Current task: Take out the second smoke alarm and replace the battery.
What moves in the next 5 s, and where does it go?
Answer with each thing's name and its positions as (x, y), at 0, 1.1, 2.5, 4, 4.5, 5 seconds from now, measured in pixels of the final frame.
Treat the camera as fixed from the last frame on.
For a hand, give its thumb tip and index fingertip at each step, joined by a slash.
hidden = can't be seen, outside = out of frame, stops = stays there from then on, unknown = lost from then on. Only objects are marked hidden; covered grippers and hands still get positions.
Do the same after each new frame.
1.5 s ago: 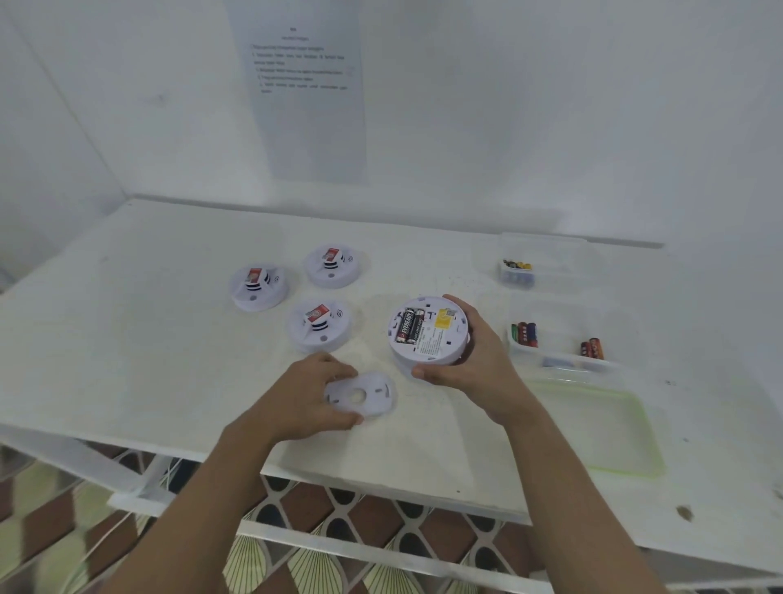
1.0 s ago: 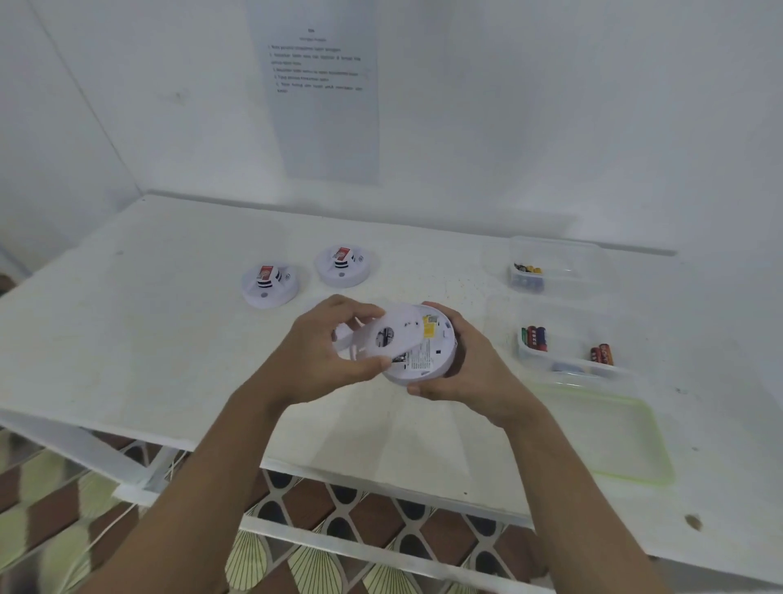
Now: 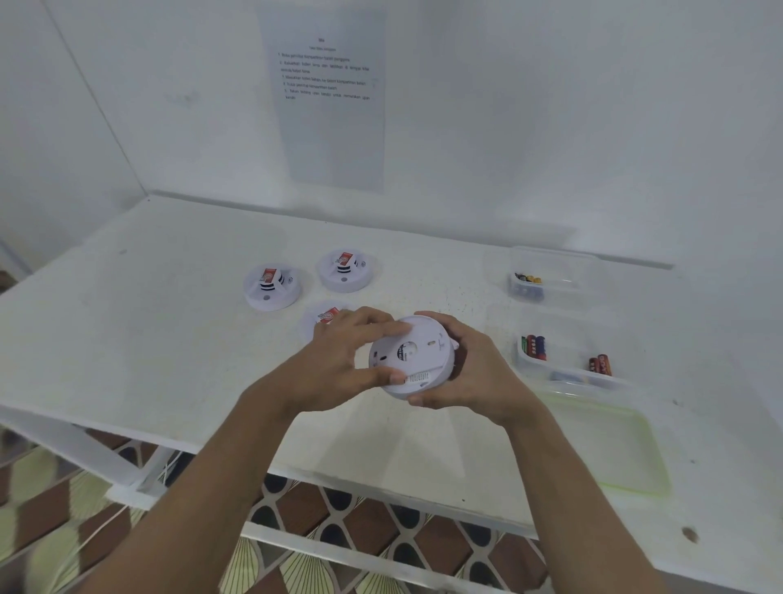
round white smoke alarm: (414, 355) (397, 333) (408, 338) (454, 312) (481, 278) (484, 269)
left hand: (402, 374)/(411, 327) (394, 351)/(373, 295) (410, 361)/(384, 287) (450, 332)/(433, 280) (479, 296)/(458, 247) (483, 289)/(461, 240)
right hand: (411, 401)/(411, 323) (427, 325)/(429, 298) (437, 340)/(432, 309) (471, 323)/(479, 279) (497, 286)/(499, 247) (499, 277)/(499, 239)

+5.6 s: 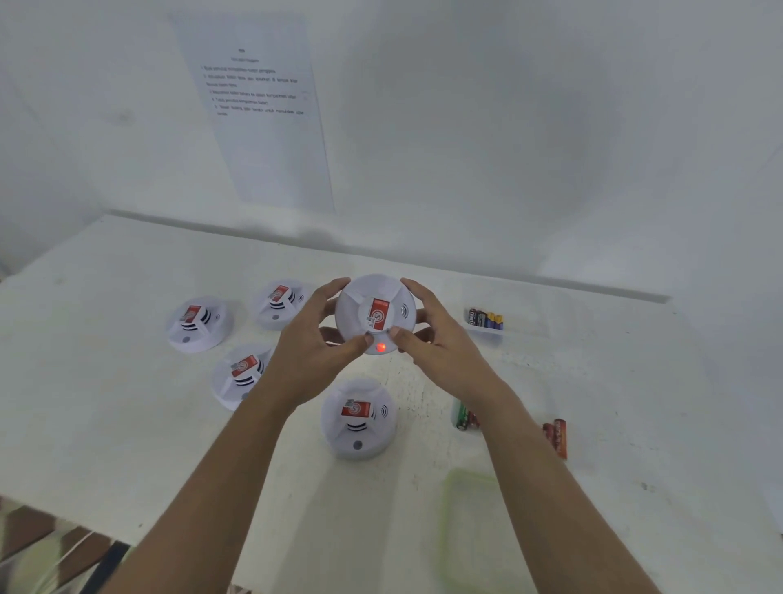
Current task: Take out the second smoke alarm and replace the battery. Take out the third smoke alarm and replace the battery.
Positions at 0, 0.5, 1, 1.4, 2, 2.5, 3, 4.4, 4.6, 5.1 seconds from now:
round white smoke alarm: (376, 314) (373, 304) (390, 314) (390, 323) stops
round white smoke alarm: (245, 375) (245, 375) (245, 375) (245, 375) (245, 375) (243, 372) (235, 375) (514, 567) (508, 578) (505, 552)
white mounting plate: hidden hidden hidden hidden hidden hidden hidden (501, 548) (491, 554) (378, 508)
left hand: (376, 336)/(351, 282) (368, 321)/(345, 281) (384, 321)/(374, 314) (377, 328)/(364, 305) (197, 358)/(193, 337) (161, 399)/(161, 376) (180, 386)/(185, 371) outside/(500, 514) outside/(488, 514) (379, 569)/(375, 483)
right hand: (390, 324)/(400, 277) (384, 323)/(395, 270) (398, 325)/(416, 308) (396, 333)/(418, 318) (241, 363)/(252, 324) (219, 404)/(245, 337) (194, 383)/(246, 336) outside/(501, 486) outside/(496, 493) outside/(509, 484)

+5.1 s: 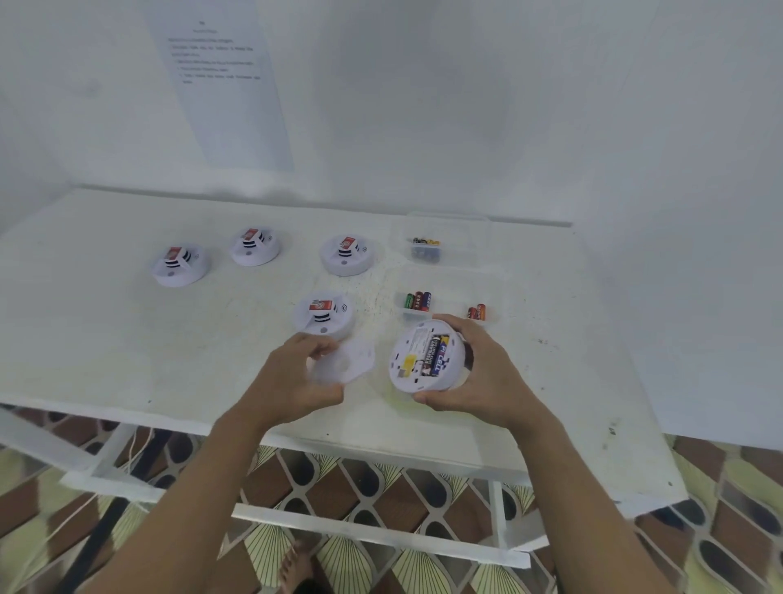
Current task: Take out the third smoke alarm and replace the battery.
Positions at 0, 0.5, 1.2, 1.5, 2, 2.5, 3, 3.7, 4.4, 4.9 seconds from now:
round white smoke alarm: (427, 358) (417, 365) (413, 323) (411, 356) (385, 352) (354, 306) (337, 298) (407, 269) (504, 236) (507, 228)
black Eveready battery: (429, 355) (426, 358) (416, 311) (404, 349) (375, 352) (343, 305) (327, 298) (385, 261) (441, 224) hidden
blue and yellow battery: (440, 355) (438, 359) (419, 301) (399, 338) (363, 351) (333, 306) (318, 298) (408, 261) (485, 229) (489, 223)
left hand: (342, 389)/(338, 348) (351, 344)/(359, 339) (397, 349)/(388, 341) (379, 348)/(376, 349) (360, 348)/(362, 321) (324, 298)/(341, 287) (309, 280)/(328, 276) (393, 252)/(379, 250) (453, 233)/(442, 225) (456, 240)/(444, 233)
right hand: (414, 399)/(430, 320) (417, 403)/(421, 331) (436, 327)/(444, 306) (432, 325)/(413, 317) (387, 301)/(388, 316) (348, 357)/(362, 274) (327, 334)/(347, 263) (392, 306)/(417, 240) (484, 265)/(517, 214) (490, 256)/(519, 209)

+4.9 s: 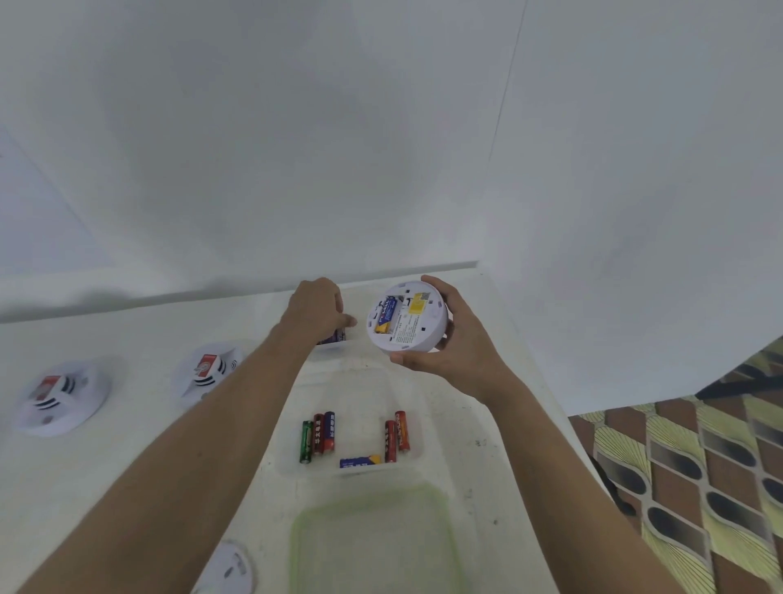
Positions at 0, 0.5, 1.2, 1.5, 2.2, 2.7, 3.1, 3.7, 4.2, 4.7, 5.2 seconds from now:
round white smoke alarm: (409, 318) (421, 312) (434, 322) (434, 319) (429, 320) (436, 322) (441, 354) (452, 372) (420, 385) (419, 390) (439, 388)
blue and yellow battery: (385, 315) (399, 309) (408, 321) (405, 315) (349, 330) hidden hidden hidden hidden hidden hidden
red AA battery: (390, 441) (390, 441) (390, 441) (390, 441) (390, 441) (390, 441) (390, 441) (382, 430) (376, 380) (396, 364) (418, 386)
left hand: (354, 322)/(337, 317) (384, 325)/(399, 310) (393, 335)/(405, 322) (395, 329)/(403, 303) (361, 322)/(345, 322) (367, 306)/(365, 301) (394, 412)/(388, 392) (384, 444)/(390, 419) (379, 384)/(388, 372) (380, 348)/(375, 350) (416, 379)/(426, 354)
right hand: (396, 360)/(418, 287) (406, 351)/(425, 278) (423, 361)/(433, 289) (422, 361)/(438, 288) (418, 358)/(435, 289) (421, 359)/(446, 293) (423, 394)/(456, 325) (428, 411)/(468, 343) (399, 436)/(431, 349) (407, 445)/(431, 349) (423, 441)/(446, 348)

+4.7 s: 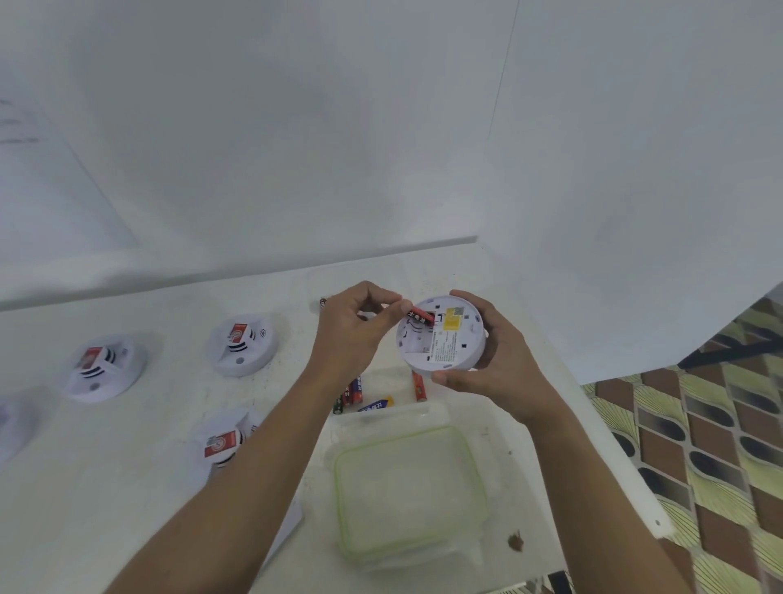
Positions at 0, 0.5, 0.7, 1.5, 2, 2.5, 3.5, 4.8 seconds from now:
round white smoke alarm: (442, 334) (459, 332) (464, 338) (446, 347) (448, 345) (460, 333) (472, 336) (325, 364)
red AA battery: (420, 314) (441, 331) (447, 336) (431, 346) (432, 347) (445, 331) (457, 333) (304, 367)
orange-red AA battery: (418, 386) (418, 386) (418, 386) (418, 386) (418, 386) (418, 386) (395, 333) (303, 362)
left hand: (405, 300)/(400, 304) (438, 325)/(446, 304) (441, 335)/(451, 313) (424, 331)/(430, 319) (429, 336)/(437, 328) (425, 322)/(430, 312) (407, 336)/(419, 325) (294, 377)/(308, 367)
right hand: (435, 379)/(449, 300) (448, 377)/(463, 299) (454, 385)/(467, 306) (441, 391)/(450, 311) (442, 388)/(453, 308) (449, 377)/(469, 302) (458, 375)/(482, 307) (319, 420)/(322, 324)

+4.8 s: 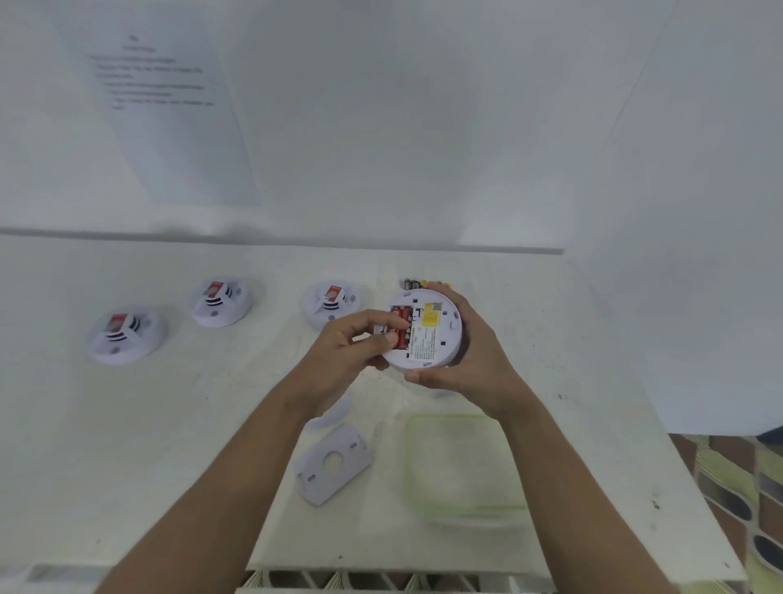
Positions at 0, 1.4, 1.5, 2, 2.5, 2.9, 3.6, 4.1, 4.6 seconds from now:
round white smoke alarm: (421, 329) (396, 380) (396, 386) (387, 445) (394, 489) (394, 500) (322, 476) (275, 430) (200, 385)
white mounting plate: (333, 463) (350, 431) (327, 407) (378, 396) (382, 419) (382, 426) (342, 411) (320, 378) hidden
red AA battery: (405, 327) (381, 373) (383, 379) hidden hidden hidden hidden hidden hidden
orange-red AA battery: (395, 327) (358, 379) (360, 388) hidden hidden hidden hidden hidden hidden
left hand: (394, 335)/(409, 328) (331, 478)/(319, 436) (313, 460)/(304, 418) (372, 487)/(370, 403) (387, 528)/(382, 438) (384, 545)/(381, 461) (314, 510)/(319, 423) (252, 467)/(269, 413) (154, 388)/(172, 351)
right hand: (408, 377)/(422, 295) (375, 434)/(404, 352) (378, 441)/(406, 355) (375, 518)/(390, 400) (389, 571)/(393, 433) (393, 590)/(391, 440) (325, 544)/(315, 425) (267, 483)/(281, 383) (250, 376)/(232, 373)

